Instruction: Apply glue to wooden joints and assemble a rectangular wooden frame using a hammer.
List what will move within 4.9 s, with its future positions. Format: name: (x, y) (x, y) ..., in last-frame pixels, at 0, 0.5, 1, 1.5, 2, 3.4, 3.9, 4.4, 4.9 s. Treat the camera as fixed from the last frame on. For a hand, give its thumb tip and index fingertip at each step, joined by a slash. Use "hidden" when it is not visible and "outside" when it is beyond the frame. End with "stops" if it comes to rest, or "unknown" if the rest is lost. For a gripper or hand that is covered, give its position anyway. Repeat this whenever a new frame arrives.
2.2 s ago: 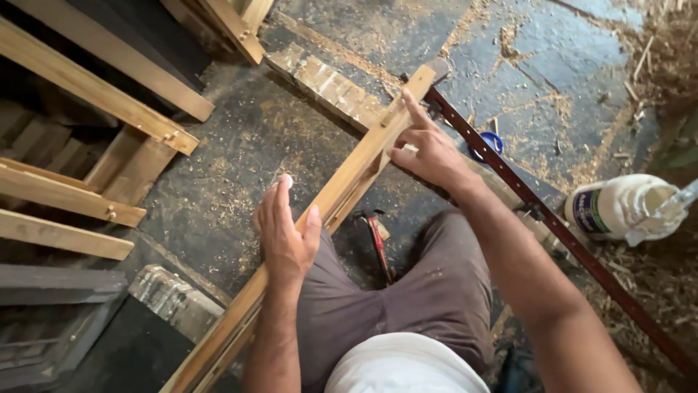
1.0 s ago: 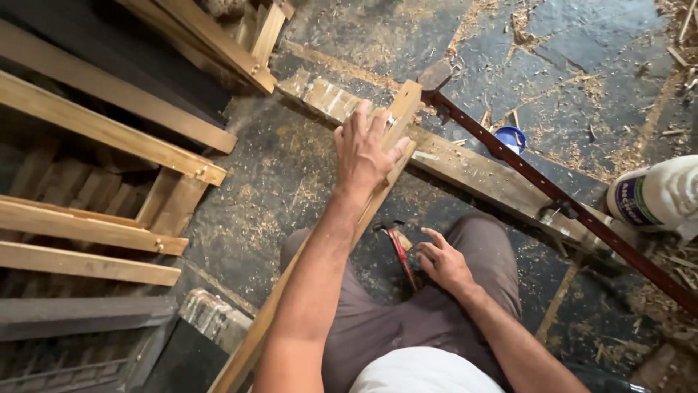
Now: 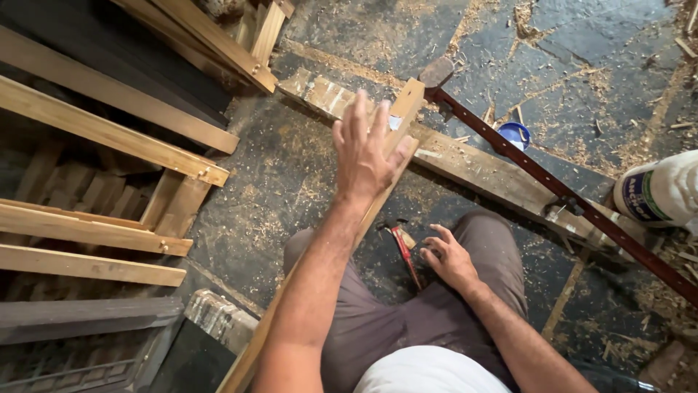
left hand: (410, 144)/(392, 118) (421, 146)/(390, 97) (419, 144)/(393, 108) (412, 140)/(386, 110) (412, 143)/(394, 131) (411, 139)/(389, 125) (410, 140)/(391, 132) (417, 144)/(402, 116) (416, 138)/(397, 114)

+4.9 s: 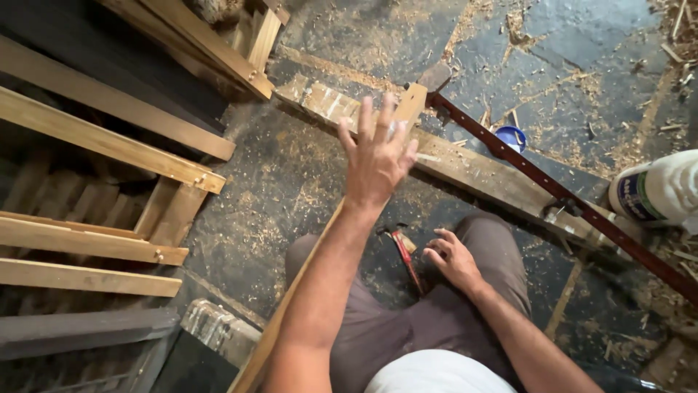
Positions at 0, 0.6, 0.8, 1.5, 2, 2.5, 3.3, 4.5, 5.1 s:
rectangular wooden frame: (365, 213) (369, 213) (368, 212) (346, 207) (370, 213) (358, 205) (372, 213) (319, 242) (302, 187)
left hand: (414, 140)/(395, 116) (407, 135)/(392, 127) (410, 140)/(393, 126) (420, 152)/(398, 124) (418, 143)/(397, 114) (390, 139)/(388, 112) (394, 158)/(392, 121) (300, 293)/(259, 272) (282, 258)/(256, 224)
right hand: (426, 249)/(428, 243) (426, 250)/(428, 245) (426, 250)/(429, 244) (426, 248)/(428, 244) (426, 247)/(429, 242) (427, 248)/(429, 244) (427, 246)/(430, 241) (432, 240)/(440, 239) (401, 221)/(397, 226)

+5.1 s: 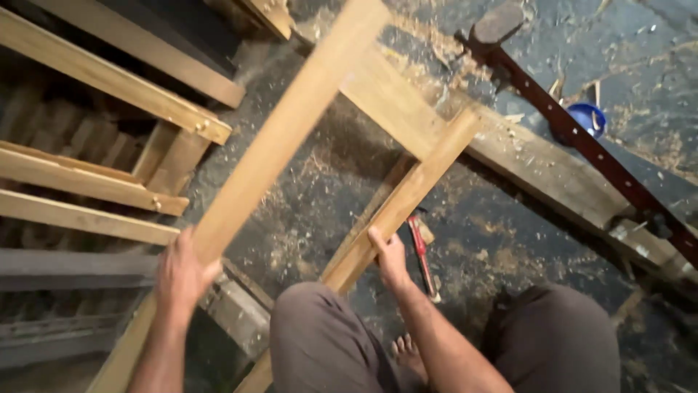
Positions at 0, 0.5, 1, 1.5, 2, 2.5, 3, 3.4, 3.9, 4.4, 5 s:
rectangular wooden frame: (256, 180) (271, 182) (276, 177) (276, 169) (275, 172) (271, 192) (251, 205) (259, 183) (254, 203) (251, 207) (267, 210)
red-handled claw hammer: (420, 247) (420, 247) (420, 247) (420, 247) (420, 247) (420, 247) (420, 247) (420, 247) (420, 247) (406, 232) (451, 281)
left hand: (223, 261)/(190, 225) (267, 226)/(244, 202) (269, 215)/(244, 194) (254, 232)/(235, 203) (257, 230)/(238, 201) (261, 232)/(241, 205) (253, 234)/(230, 211) (243, 246)/(232, 223) (248, 247)/(235, 223) (248, 242)/(232, 222) (257, 244)/(233, 229)
right hand: (373, 227)/(372, 228) (371, 213)/(389, 214) (368, 214)/(384, 215) (365, 216)/(379, 218) (370, 216)/(381, 217) (373, 223)/(386, 222) (361, 231)/(372, 226) (376, 210)/(379, 205) (393, 216)/(379, 213) (418, 247)/(426, 243) (435, 184)/(446, 176)

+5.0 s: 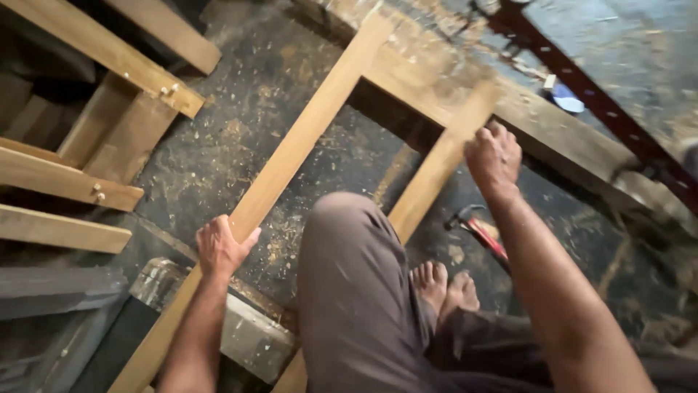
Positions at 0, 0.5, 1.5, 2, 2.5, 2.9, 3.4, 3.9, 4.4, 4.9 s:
rectangular wooden frame: (267, 191) (270, 176) (285, 164) (292, 155) (300, 145) (307, 136) (307, 148) (307, 145) (306, 153) (305, 144)
red-handled claw hammer: (486, 239) (486, 239) (486, 239) (487, 237) (488, 236) (530, 202) (555, 188) (529, 184) (507, 192) (506, 238)
left hand: (258, 232)/(225, 217) (249, 241)/(217, 219) (253, 262)/(232, 240) unknown
right hand: (467, 144)/(478, 134) (384, 190)/(386, 178) (513, 159)/(540, 134) (547, 238)/(554, 224) (533, 236)/(533, 230) (527, 217)/(522, 218) (540, 183)/(527, 186) (531, 182)/(518, 183) (505, 195)/(499, 205) (524, 241)/(528, 239)

